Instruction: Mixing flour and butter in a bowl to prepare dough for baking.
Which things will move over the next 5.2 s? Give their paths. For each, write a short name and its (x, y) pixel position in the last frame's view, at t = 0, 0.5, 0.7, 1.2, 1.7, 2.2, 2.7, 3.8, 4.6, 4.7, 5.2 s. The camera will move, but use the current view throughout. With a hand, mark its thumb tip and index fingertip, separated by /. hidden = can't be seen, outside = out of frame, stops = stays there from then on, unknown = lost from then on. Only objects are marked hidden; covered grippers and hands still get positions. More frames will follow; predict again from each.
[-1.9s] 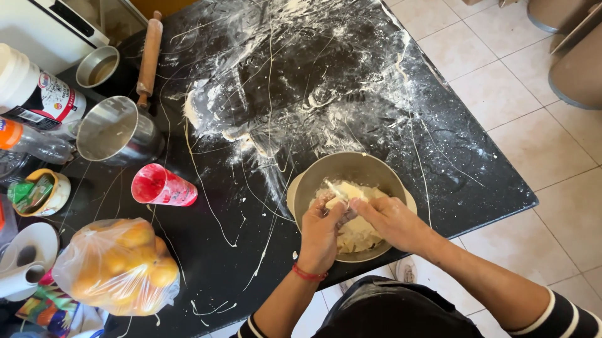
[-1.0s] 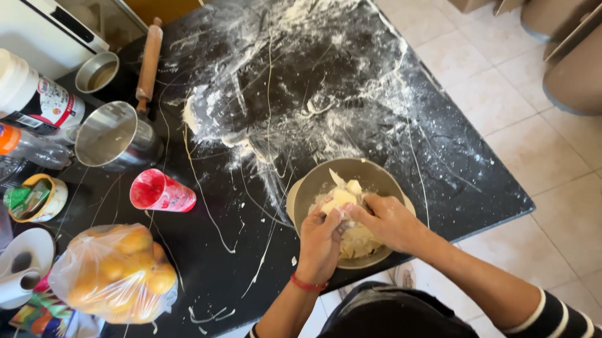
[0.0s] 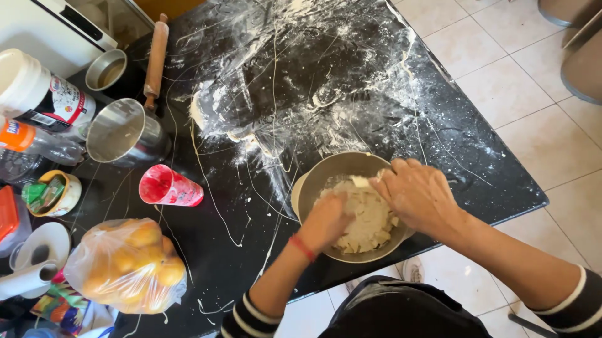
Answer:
small kitchen knife: (370, 182) (379, 180) (381, 181) (381, 185) (379, 188) (380, 189) (376, 181) (373, 178) (368, 195) (369, 190) (361, 198)
flour-coated butter chunks: (359, 222) (354, 223) (356, 224) (358, 224) (359, 225) (355, 222) (354, 216) (357, 215) (362, 210) (362, 210) (360, 203)
left hand: (354, 218)/(347, 192) (375, 205)/(351, 194) (377, 216)/(356, 194) (369, 249)/(358, 198) (351, 210)/(348, 191) (359, 230)/(348, 207) (355, 209)/(342, 201) (358, 244)/(353, 223) (358, 215)/(345, 190) (352, 215)/(354, 192) (355, 215)/(353, 195)
right hand: (373, 185)/(390, 186) (385, 188)/(393, 183) (390, 189)/(393, 179) (392, 189)/(392, 181) (391, 192)/(395, 186) (388, 190)/(391, 180) (384, 185)/(398, 182) (390, 182)/(396, 189) (371, 213)/(391, 199) (370, 218)/(391, 197) (372, 204)/(397, 212)

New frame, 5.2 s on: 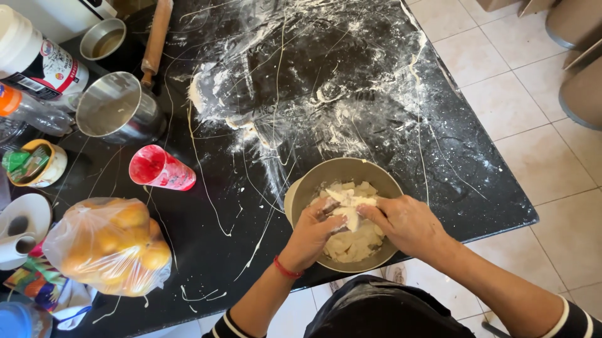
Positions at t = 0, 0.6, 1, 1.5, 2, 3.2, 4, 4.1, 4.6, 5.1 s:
small kitchen knife: (352, 203) (359, 203) (352, 207) (354, 202) (351, 203) (354, 197) (344, 202) (342, 199) (338, 188) (349, 212)
flour-coated butter chunks: (350, 208) (350, 214) (347, 212) (350, 211) (349, 206) (342, 205) (350, 203) (352, 200) (344, 190) (344, 224)
left hand: (345, 219)/(344, 200) (335, 217)/(347, 204) (331, 213)/(343, 204) (336, 212)/(350, 204) (340, 207)/(349, 201) (344, 212)/(339, 203) (337, 211)/(342, 201) (336, 210)/(340, 198) (331, 197)/(336, 193) (343, 232)/(339, 218)
right hand: (362, 211)/(386, 220) (360, 232)/(382, 230) (367, 217)/(387, 241) (355, 230)/(378, 229) (357, 217)/(383, 235) (362, 205)/(378, 235) (356, 213)/(376, 233) (356, 211)/(373, 235) (344, 202)/(369, 210) (358, 196)/(380, 199)

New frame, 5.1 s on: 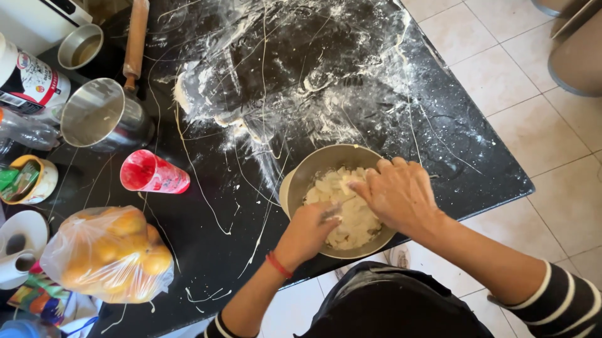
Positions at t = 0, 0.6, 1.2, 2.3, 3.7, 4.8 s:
small kitchen knife: (348, 198) (369, 177) (358, 162) (348, 188) (341, 188) (351, 182)
flour-coated butter chunks: (344, 211) (350, 211) (350, 214) (350, 186) (342, 191) (349, 188)
left hand: (344, 219)/(339, 205) (347, 203)/(336, 175) (345, 198)/(340, 180) (351, 205)/(351, 196) (333, 189)/(333, 185) (345, 203)/(346, 191)
right hand: (355, 182)/(378, 182) (368, 174)/(386, 176) (368, 171)/(378, 168) (360, 199)/(386, 203) (341, 212)/(365, 191) (359, 198)/(376, 198)

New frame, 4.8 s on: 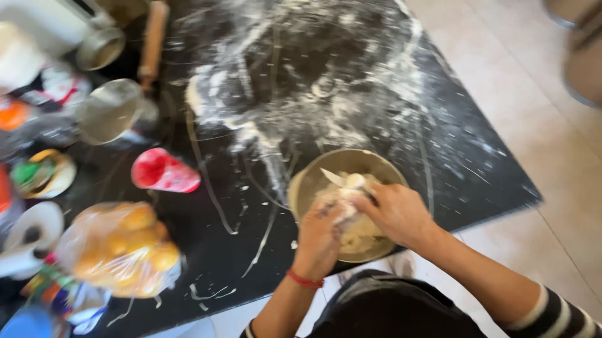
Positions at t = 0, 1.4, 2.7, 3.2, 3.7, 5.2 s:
small kitchen knife: (350, 186) (374, 163) (376, 165) (366, 189) (362, 186) (369, 190)
flour-coated butter chunks: (348, 192) (355, 221) (361, 220) (348, 204) (357, 201) (356, 219)
left hand: (344, 207)/(345, 195) (387, 198)/(361, 184) (339, 215)/(350, 203) (348, 219)/(348, 196) (350, 189)/(358, 201) (350, 207)/(350, 206)
right hand: (358, 202)/(374, 203) (377, 178)/(387, 168) (381, 172)/(388, 168) (371, 203)/(384, 190) (362, 215)/(379, 187) (368, 195)/(391, 203)

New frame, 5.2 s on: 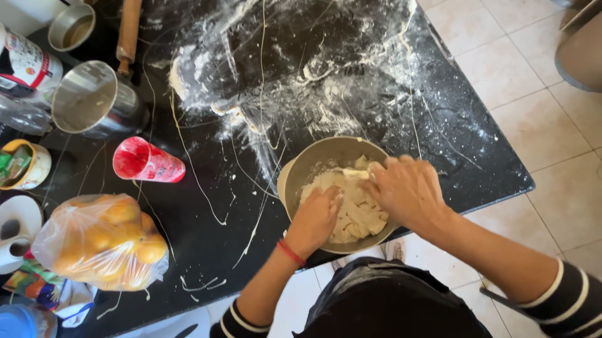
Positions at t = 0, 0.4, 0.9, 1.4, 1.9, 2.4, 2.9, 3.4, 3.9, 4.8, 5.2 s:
small kitchen knife: (363, 175) (358, 176) (353, 169) (346, 164) (353, 163) (356, 156) (360, 150) (368, 148) (364, 179) (351, 178) (335, 191)
flour-coated butter chunks: (348, 205) (332, 193) (333, 198) (339, 203) (346, 214) (349, 205) (350, 203) (352, 203) (358, 200) (347, 192) (344, 186)
left hand: (342, 192)/(342, 190) (379, 230)/(388, 216) (346, 219)/(353, 192) (351, 244)/(358, 196) (356, 192)/(344, 185) (330, 205)/(321, 201) (356, 197)/(347, 176) (356, 190)/(353, 184) (346, 194)/(353, 190) (344, 202)/(346, 189) (337, 199)/(340, 193)
right hand: (361, 180)/(385, 188) (361, 175)/(381, 169) (362, 168)/(371, 173) (354, 167)/(371, 167) (358, 166)/(372, 162) (363, 158)/(373, 148) (369, 153)/(377, 144) (380, 151)/(383, 147) (360, 217)/(387, 187) (352, 203)/(384, 209) (345, 202)/(372, 219)

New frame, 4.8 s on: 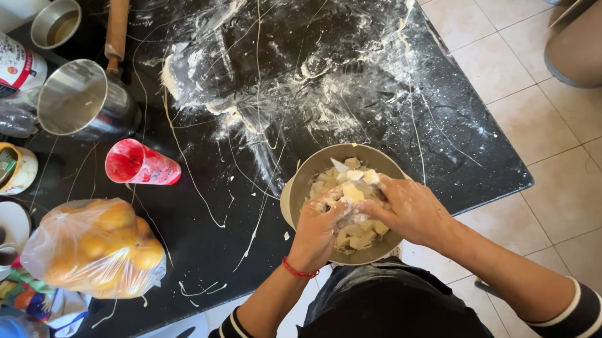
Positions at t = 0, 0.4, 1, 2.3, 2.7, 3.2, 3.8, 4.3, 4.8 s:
small kitchen knife: (356, 177) (339, 192) (367, 172) (375, 157) (374, 157) (369, 178) (350, 183) (374, 185) (380, 165)
flour-coated butter chunks: (352, 192) (348, 186) (349, 200) (343, 193) (347, 194) (359, 193) (355, 191) (343, 194) (353, 205)
left hand: (349, 202)/(350, 189) (343, 199)/(345, 193) (346, 217)/(349, 211) (365, 200)/(364, 204) (366, 196)/(364, 201) (348, 188)/(359, 189) (350, 201)/(354, 195) (351, 227)/(354, 219) (343, 176)/(351, 161)
right hand: (358, 203)/(389, 208) (350, 202)/(377, 219) (363, 173)/(391, 178) (393, 159)/(400, 164) (392, 157)/(398, 163) (372, 210)/(390, 177) (364, 205)/(379, 206) (367, 193)/(389, 202) (388, 182)/(404, 182)

